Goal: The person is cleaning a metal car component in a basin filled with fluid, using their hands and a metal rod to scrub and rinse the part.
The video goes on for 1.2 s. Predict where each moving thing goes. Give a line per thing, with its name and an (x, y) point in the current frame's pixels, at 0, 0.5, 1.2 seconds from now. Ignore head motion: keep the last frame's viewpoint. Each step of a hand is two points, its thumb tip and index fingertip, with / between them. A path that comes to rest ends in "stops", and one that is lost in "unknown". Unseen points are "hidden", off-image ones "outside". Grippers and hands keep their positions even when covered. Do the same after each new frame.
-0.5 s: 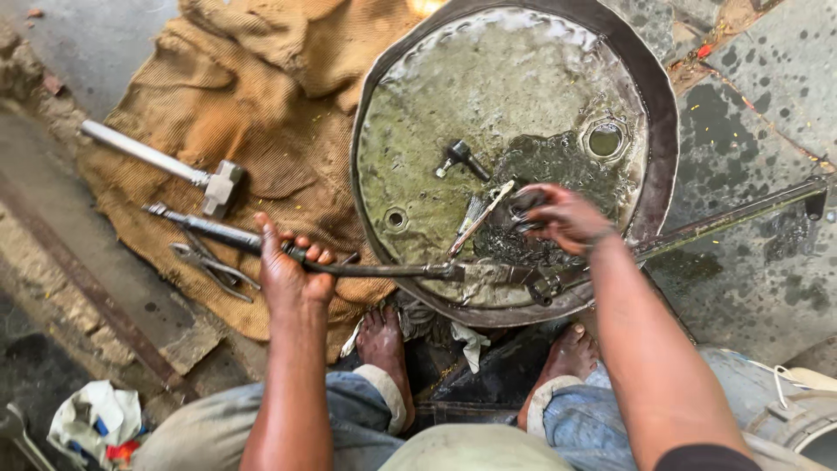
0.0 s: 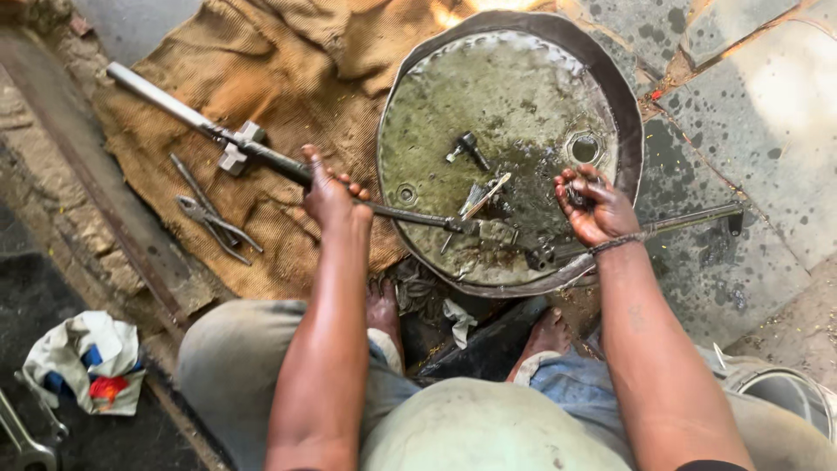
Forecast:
left hand: (304, 148)/(328, 175) (309, 146)/(332, 169) (312, 136)/(334, 157)
right hand: (579, 179)/(581, 168) (483, 168)/(484, 192) (512, 159)/(509, 184)

